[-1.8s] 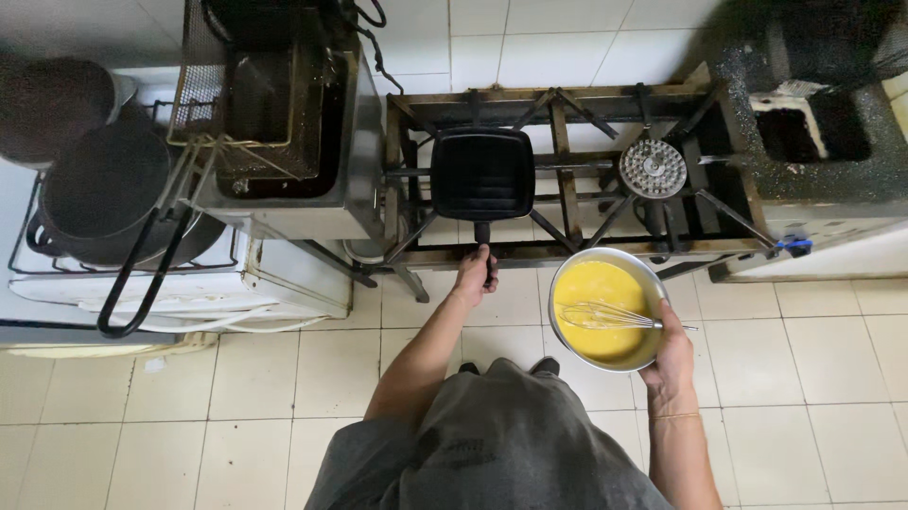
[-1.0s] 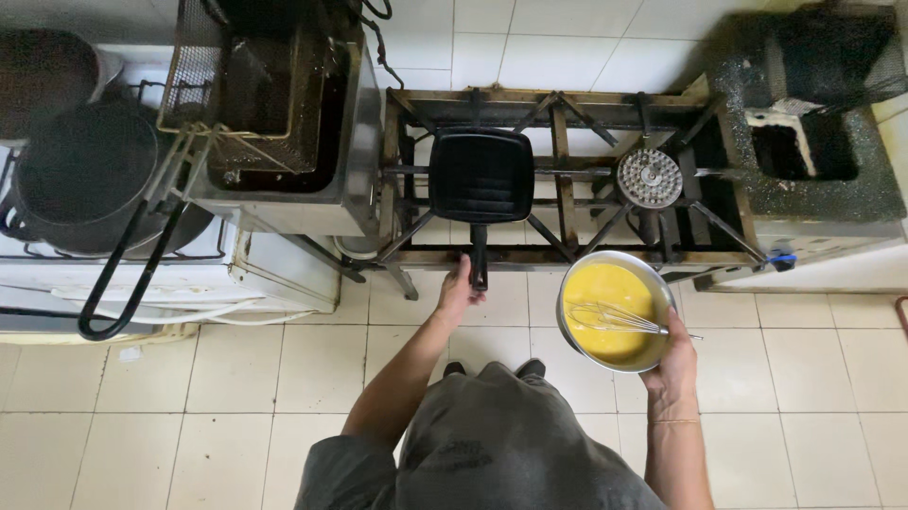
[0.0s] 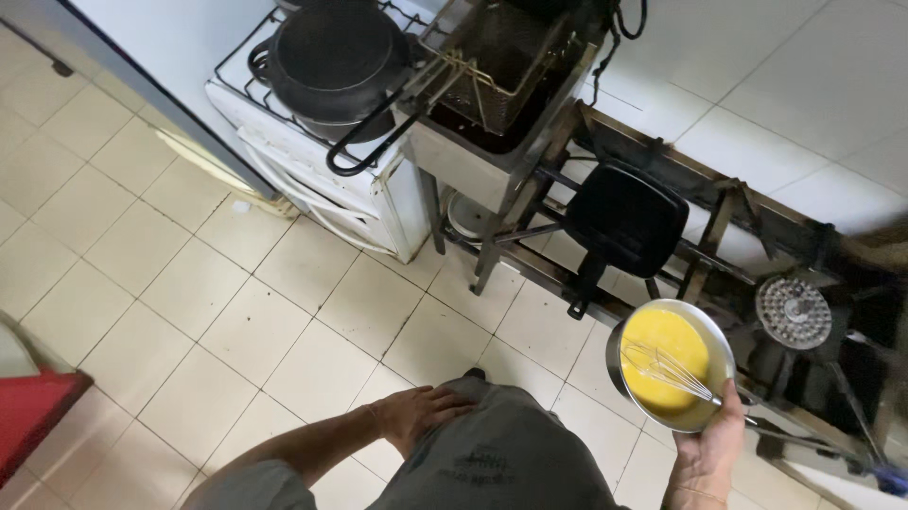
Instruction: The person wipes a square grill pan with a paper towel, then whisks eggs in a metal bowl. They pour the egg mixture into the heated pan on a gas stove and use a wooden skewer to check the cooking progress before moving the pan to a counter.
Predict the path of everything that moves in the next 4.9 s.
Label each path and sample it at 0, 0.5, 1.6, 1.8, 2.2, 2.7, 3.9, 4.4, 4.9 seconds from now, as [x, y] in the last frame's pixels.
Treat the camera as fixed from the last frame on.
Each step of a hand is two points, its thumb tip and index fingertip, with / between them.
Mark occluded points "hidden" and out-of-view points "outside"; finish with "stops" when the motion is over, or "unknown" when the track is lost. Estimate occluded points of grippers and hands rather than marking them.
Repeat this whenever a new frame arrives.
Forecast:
black square grill pan: [626, 220] [626, 220] [626, 220] [626, 220] [626, 220] [626, 220] [628, 226] [627, 232] [616, 252]
metal mixing bowl: [672, 364] [673, 375] [672, 375] [670, 374] [667, 374] [664, 378] [675, 403] [682, 390] [698, 350]
wire whisk: [678, 378] [677, 386] [678, 385] [678, 387] [674, 387] [671, 392] [679, 419] [687, 405] [702, 365]
left hand: [430, 485]/[480, 417] [422, 482]/[484, 416] [428, 482]/[487, 414] [434, 477]/[486, 414] [442, 472]/[487, 412] [459, 412]/[482, 392] [607, 287]/[605, 311] [603, 293]/[598, 315] [585, 318]/[581, 339]
right hand: [728, 387]/[717, 373] [729, 399]/[720, 391] [731, 396]/[723, 385] [731, 398]/[712, 381] [726, 400]/[710, 386] [728, 396]/[707, 389] [742, 434]/[719, 422] [748, 418]/[728, 410] [760, 370]/[748, 360]

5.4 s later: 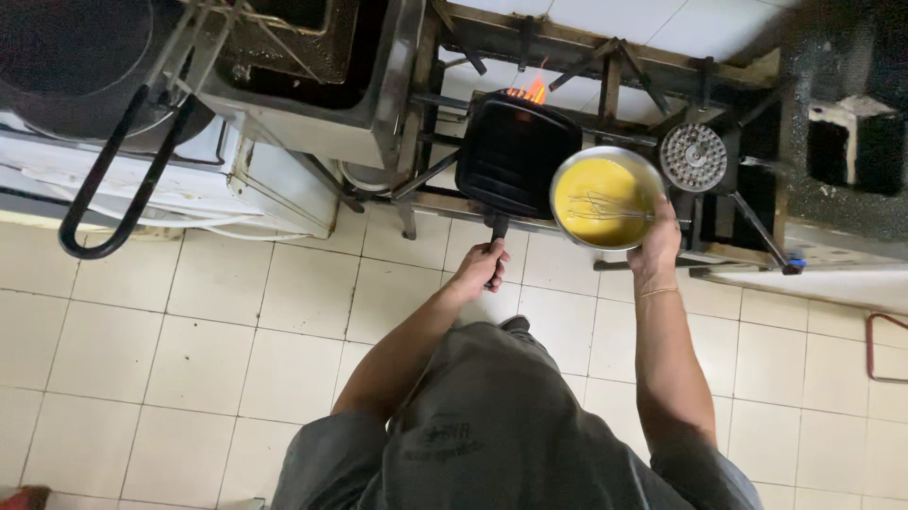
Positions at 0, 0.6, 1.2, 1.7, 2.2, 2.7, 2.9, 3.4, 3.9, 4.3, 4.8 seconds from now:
metal mixing bowl: [607, 198] [603, 194] [603, 194] [602, 193] [602, 190] [604, 189] [611, 185] [633, 187] [638, 190] [637, 193] [640, 200]
wire whisk: [616, 211] [612, 205] [614, 204] [613, 201] [614, 198] [614, 198] [621, 196] [641, 198] [647, 201] [646, 204] [647, 212]
right hand: [666, 188]/[661, 182] [661, 178]/[663, 177] [660, 177]/[659, 173] [658, 173]/[659, 168] [658, 171]/[655, 168] [660, 163]/[654, 167] [671, 175]/[660, 180] [696, 181]/[684, 186] [703, 187]/[686, 187] [702, 188]/[685, 191] [702, 198]/[685, 199]

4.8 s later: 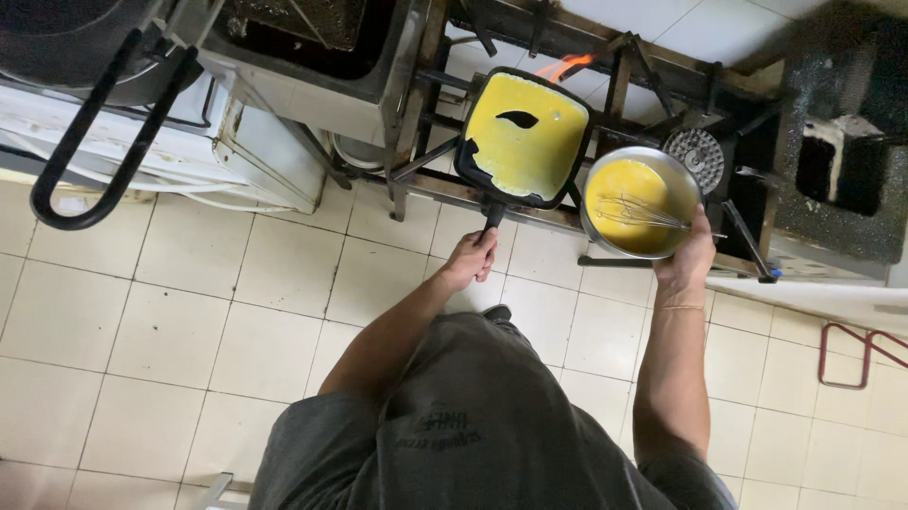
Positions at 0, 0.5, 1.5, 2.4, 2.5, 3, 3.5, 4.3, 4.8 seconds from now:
metal mixing bowl: [641, 203] [635, 211] [629, 222] [629, 232] [630, 233] [630, 236] stops
wire whisk: [647, 215] [642, 223] [634, 235] [635, 245] [635, 245] [635, 248] [636, 251] stops
left hand: [504, 229]/[504, 250] [508, 228]/[506, 251] [505, 224]/[505, 247] [509, 214]/[509, 239] [509, 215]/[511, 238] [511, 212]/[510, 237] [504, 221]/[504, 245] stops
right hand: [704, 206]/[686, 205] [698, 212]/[680, 211] [692, 225]/[673, 220] [690, 238]/[669, 230] [689, 240]/[669, 230] [689, 244]/[669, 234] [688, 251]/[671, 241] [685, 248]/[665, 241] [681, 247]/[662, 242]

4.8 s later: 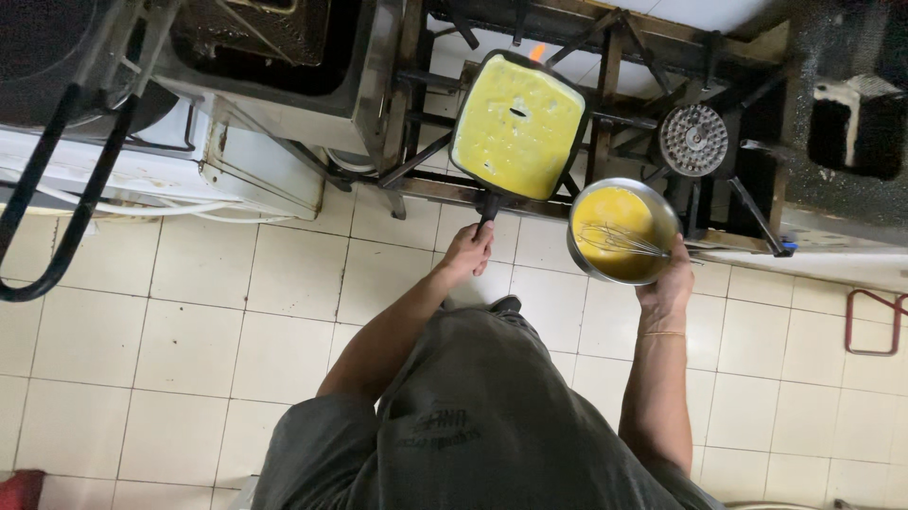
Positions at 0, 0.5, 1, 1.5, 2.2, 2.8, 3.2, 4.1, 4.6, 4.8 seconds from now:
black square grill pan: [518, 126] [515, 126] [515, 125] [520, 120] [519, 125] [529, 167] [531, 169] [534, 174] [531, 160] [526, 148]
metal mixing bowl: [624, 231] [622, 236] [621, 238] [622, 238] [633, 231] [634, 175] [623, 166] [632, 160] [667, 164] [675, 175]
wire whisk: [630, 244] [627, 248] [628, 251] [629, 251] [638, 242] [643, 186] [633, 176] [643, 171] [675, 181] [683, 191]
left hand: [500, 220]/[501, 244] [504, 200]/[508, 225] [504, 203]/[507, 227] [497, 218]/[497, 241] [498, 223]/[500, 244] [504, 261]/[500, 286] [500, 268]/[498, 290] [508, 262]/[508, 285] [504, 255]/[502, 277] [505, 240]/[504, 261]
right hand: [681, 235]/[662, 230] [682, 245]/[663, 238] [680, 250]/[663, 242] [680, 247]/[665, 239] [695, 236]/[675, 230] [702, 165]/[689, 160] [691, 149]/[677, 154] [701, 154]/[677, 152] [732, 175]/[707, 156] [741, 188]/[719, 168]

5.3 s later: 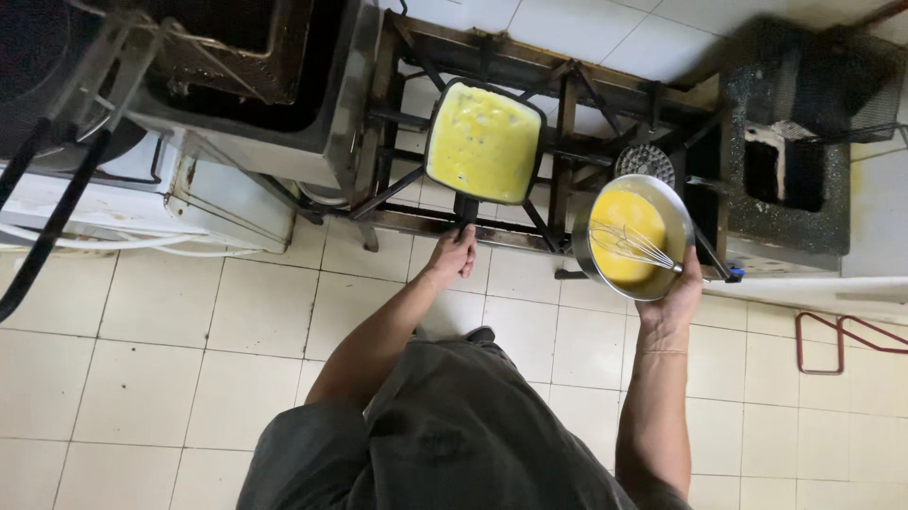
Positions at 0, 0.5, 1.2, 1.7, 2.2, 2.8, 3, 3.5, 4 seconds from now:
black square grill pan: [485, 143] [481, 137] [489, 120] stops
metal mixing bowl: [636, 237] [625, 251] [608, 305] [632, 432] outside outside outside outside outside
wire whisk: [640, 249] [631, 263] [612, 319] [638, 452] outside outside outside outside outside
left hand: [480, 223]/[483, 247] [477, 209]/[486, 237] [430, 332]/[424, 344] [409, 391]/[408, 396] [522, 450]/[494, 455] outside outside outside outside
right hand: [692, 249]/[669, 232] [681, 264]/[656, 245] [661, 326]/[642, 303] [696, 479]/[678, 455] outside outside outside outside outside

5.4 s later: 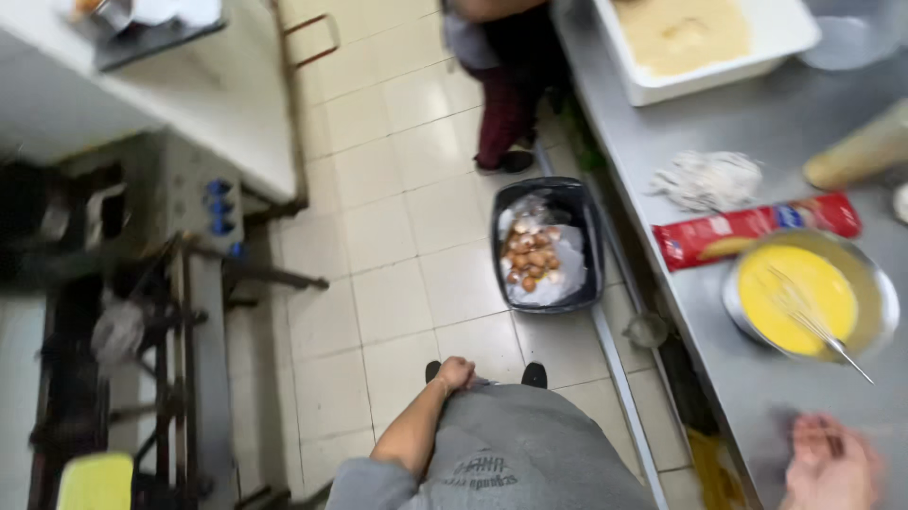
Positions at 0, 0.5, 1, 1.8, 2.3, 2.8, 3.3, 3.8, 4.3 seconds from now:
left hand: [480, 368]/[480, 385] [416, 398]/[421, 400] [252, 505]/[270, 486] outside outside outside outside stops

